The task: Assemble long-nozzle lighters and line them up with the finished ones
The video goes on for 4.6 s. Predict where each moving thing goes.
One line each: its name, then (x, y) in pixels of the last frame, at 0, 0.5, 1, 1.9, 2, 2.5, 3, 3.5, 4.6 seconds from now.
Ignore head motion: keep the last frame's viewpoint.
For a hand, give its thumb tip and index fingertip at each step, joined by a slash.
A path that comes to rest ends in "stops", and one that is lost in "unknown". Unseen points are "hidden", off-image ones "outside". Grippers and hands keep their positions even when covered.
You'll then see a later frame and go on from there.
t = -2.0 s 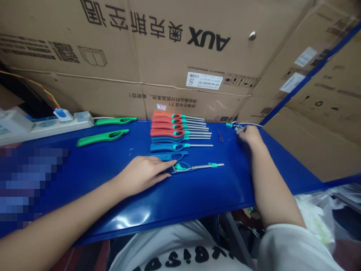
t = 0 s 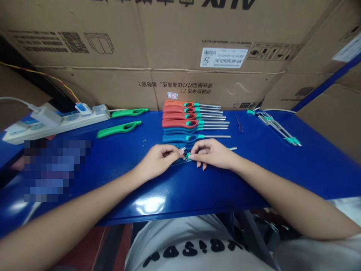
left hand: (186, 151)/(183, 160) (189, 158)/(188, 157) (190, 160)/(184, 155) (191, 161)/(185, 156) (191, 161)/(185, 156) (191, 159)/(186, 157) (191, 160)/(186, 157) stops
right hand: (185, 161)/(192, 157) (190, 158)/(191, 161) stops

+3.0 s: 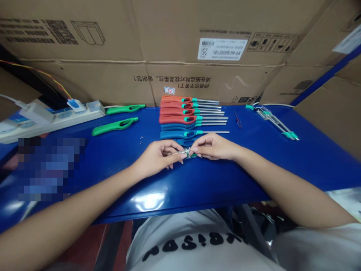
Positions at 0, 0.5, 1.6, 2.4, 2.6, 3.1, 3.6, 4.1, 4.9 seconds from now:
right hand: (190, 152)/(191, 155) (191, 153)/(191, 155) (189, 154)/(191, 157) (188, 150)/(192, 153) (187, 150)/(192, 152) (187, 148)/(192, 151) (185, 148)/(191, 152) (187, 144)/(194, 151) (185, 145)/(191, 149)

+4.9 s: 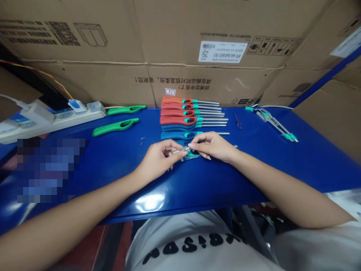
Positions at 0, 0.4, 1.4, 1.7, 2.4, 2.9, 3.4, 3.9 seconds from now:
small clear lighter fuel tank: (179, 151) (179, 152) (178, 158) stops
left hand: (189, 153)/(183, 152) (189, 153)/(184, 153) (180, 162)/(180, 159) (180, 163)/(180, 161) (179, 161)/(179, 161) stops
right hand: (186, 146)/(192, 150) (185, 148)/(192, 151) (187, 149)/(191, 148) (185, 155)/(189, 153) stops

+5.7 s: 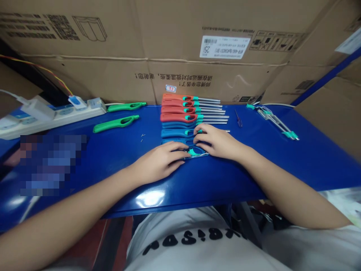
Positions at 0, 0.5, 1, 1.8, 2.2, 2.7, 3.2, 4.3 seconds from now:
blue long-nozzle lighter body: (195, 154) (194, 154) (192, 154) (192, 155) (190, 152) (190, 147) (189, 133) (190, 142)
blue lighter cover half: (183, 141) (188, 140) (186, 152) (187, 153) (187, 149) (186, 144) (185, 132) (186, 140)
left hand: (184, 161)/(192, 157) (177, 147)/(181, 139) (179, 160)/(182, 152) (180, 163)/(182, 153) (178, 157)/(180, 151) (180, 152)/(179, 145) (175, 140)/(175, 135) (179, 147)/(178, 143)
right hand: (198, 144)/(194, 144) (197, 139)/(194, 136) (194, 157)/(189, 148) (195, 159)/(191, 149) (196, 154)/(190, 149) (197, 148)/(194, 144) (203, 134)/(201, 131) (198, 143)/(198, 132)

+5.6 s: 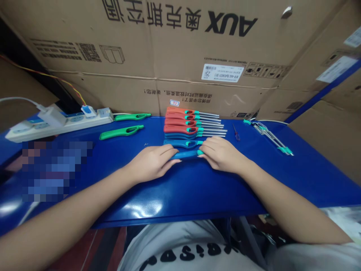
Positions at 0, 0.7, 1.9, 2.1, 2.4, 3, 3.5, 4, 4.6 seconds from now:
blue long-nozzle lighter body: (190, 155) (193, 159) (204, 170) (192, 171) (189, 171) (202, 163) stops
blue lighter cover half: (186, 154) (188, 158) (198, 167) (189, 170) (188, 170) (195, 163) stops
small dark red screwdriver: (236, 133) (236, 133) (195, 128) (152, 149) (151, 145) (203, 129) (202, 131) (190, 141) (199, 136)
left hand: (179, 161)/(178, 154) (183, 166)/(185, 155) (181, 173)/(191, 164) (183, 178)/(191, 166) (183, 179)/(190, 166) (185, 158)/(182, 143) (182, 152)/(180, 151) (173, 149)/(179, 144) (184, 159)/(183, 153)
right hand: (199, 155)/(202, 155) (202, 160)/(206, 160) (196, 124)/(193, 127) (156, 146)/(155, 147) (154, 142)/(153, 143) (211, 114)/(206, 125) (209, 115)/(205, 127) (188, 131)/(192, 141) (204, 120)/(202, 132)

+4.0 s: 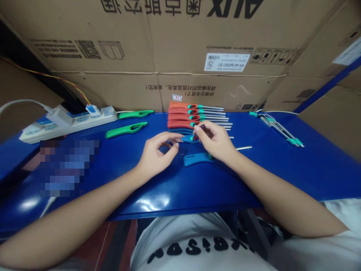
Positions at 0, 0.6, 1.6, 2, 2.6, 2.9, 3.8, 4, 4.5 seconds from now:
blue long-nozzle lighter body: (205, 157) (205, 157) (205, 157) (204, 157) (199, 159) (197, 160) (196, 162) (196, 162) (199, 161)
blue lighter cover half: (199, 157) (199, 157) (199, 157) (200, 157) (196, 159) stops
small dark red screwdriver: (195, 135) (204, 129) (205, 132) (203, 139) (196, 135) (193, 138) (193, 143) (191, 141) (193, 140)
left hand: (178, 144)/(183, 139) (189, 153)/(188, 147) (189, 153)/(188, 152) (192, 160)/(192, 160) (192, 171)/(196, 155) (190, 168)/(195, 156) (190, 168)/(193, 163) stops
right hand: (193, 125)/(197, 135) (209, 113)/(207, 125) (208, 119)/(207, 129) (195, 139)/(192, 127) (193, 140)/(187, 121) (190, 144)/(183, 126) (187, 149)/(179, 133) (190, 145)/(178, 126) (190, 142)/(183, 133)

